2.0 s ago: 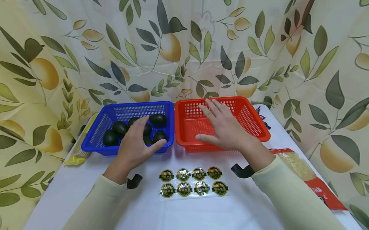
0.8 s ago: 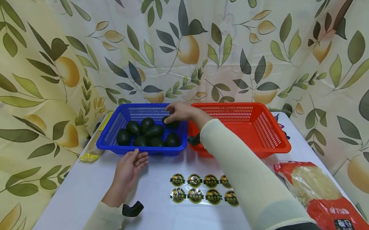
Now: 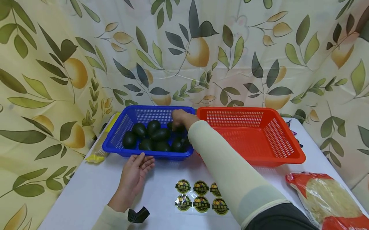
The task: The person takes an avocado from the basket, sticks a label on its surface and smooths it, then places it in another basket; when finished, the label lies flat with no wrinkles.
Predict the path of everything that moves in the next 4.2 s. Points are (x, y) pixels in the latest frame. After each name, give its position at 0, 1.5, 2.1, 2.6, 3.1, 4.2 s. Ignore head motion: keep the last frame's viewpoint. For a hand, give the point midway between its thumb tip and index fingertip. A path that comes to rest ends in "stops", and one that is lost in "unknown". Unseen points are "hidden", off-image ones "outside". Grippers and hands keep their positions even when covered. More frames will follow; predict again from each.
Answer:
dark green avocado: (177, 128) (184, 126) (204, 158) (206, 175) (201, 172) (206, 168)
left hand: (150, 153) (151, 153) (152, 154) (152, 154) (170, 161) (191, 186)
right hand: (180, 124) (188, 127) (206, 159) (209, 176) (205, 172) (204, 181)

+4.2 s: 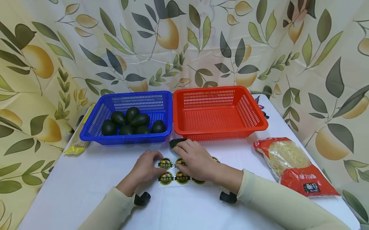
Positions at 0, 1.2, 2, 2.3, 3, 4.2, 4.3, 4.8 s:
round black and gold label: (165, 164) (165, 164) (176, 157) (178, 147) (181, 145) stops
left hand: (171, 165) (170, 168) (176, 162) (179, 148) (184, 146) (189, 143) stops
right hand: (181, 157) (175, 161) (184, 154) (188, 144) (194, 148) (192, 142) (191, 143) (188, 143)

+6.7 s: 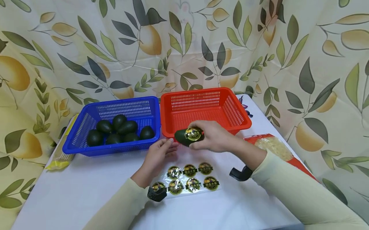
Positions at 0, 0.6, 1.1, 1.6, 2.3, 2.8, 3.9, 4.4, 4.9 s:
dark green avocado: (189, 136) (179, 100) (178, 109) stops
dark green avocado: (147, 133) (147, 133) (147, 133) (147, 133) (147, 133) (147, 133) (144, 133) (142, 123) (161, 138)
round black and gold label: (193, 134) (182, 97) (179, 108) (179, 109) hidden hidden hidden hidden (180, 109)
left hand: (180, 141) (181, 135) (181, 135) (181, 134) (166, 142) (151, 140) stops
right hand: (195, 138) (187, 101) (185, 109) (184, 110) (177, 105) (148, 128) (149, 136) (148, 124) (164, 139)

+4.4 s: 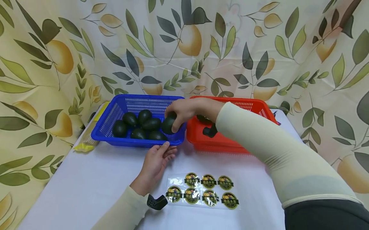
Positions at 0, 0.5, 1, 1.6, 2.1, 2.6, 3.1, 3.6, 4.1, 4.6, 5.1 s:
dark green avocado: (170, 124) (190, 144) (192, 158) (191, 157) (194, 154) stops
round black and gold label: (192, 180) (192, 180) (192, 180) (192, 180) (192, 180) (192, 180) (192, 176) (196, 172) (196, 165) (192, 154) (191, 155)
left hand: (176, 144) (176, 143) (176, 144) (193, 179) (192, 184) (191, 181) (191, 178) (190, 179) (199, 170) (195, 156) (195, 155)
right hand: (176, 125) (192, 145) (195, 159) (197, 159) (202, 160) (198, 174) (199, 174) (205, 171) (204, 163) (206, 158) (205, 158)

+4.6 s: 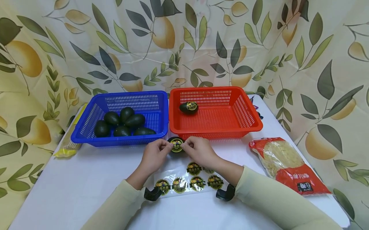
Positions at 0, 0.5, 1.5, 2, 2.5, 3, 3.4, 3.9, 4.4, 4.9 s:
dark green avocado: (176, 144) (176, 144) (176, 145) (176, 143) (177, 144) (176, 144) (175, 146) (191, 145) (206, 98) (207, 103)
round black and gold label: (176, 146) (176, 146) (177, 147) (176, 143) (178, 144) (178, 144) (176, 147) (194, 146) (208, 96) (208, 102)
left hand: (179, 147) (180, 146) (180, 144) (184, 142) (180, 142) (180, 144) (180, 146) (186, 139) (191, 134) (191, 134)
right hand: (189, 147) (189, 147) (185, 143) (184, 143) (186, 142) (182, 144) (182, 148) (196, 146) (211, 99) (213, 103)

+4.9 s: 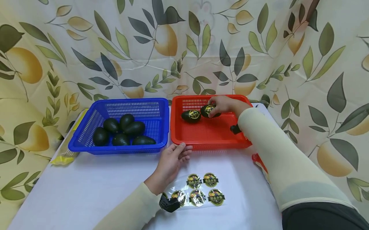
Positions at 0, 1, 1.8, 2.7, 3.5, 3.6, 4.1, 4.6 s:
dark green avocado: (144, 141) (144, 141) (144, 141) (144, 140) (138, 125) (141, 123) (177, 151) (181, 161)
left hand: (192, 144) (189, 146) (157, 145) (157, 145) (158, 146) (158, 146) (166, 150) (183, 161)
right hand: (215, 111) (212, 109) (147, 129) (147, 140) (141, 126) (144, 125) (179, 153) (185, 163)

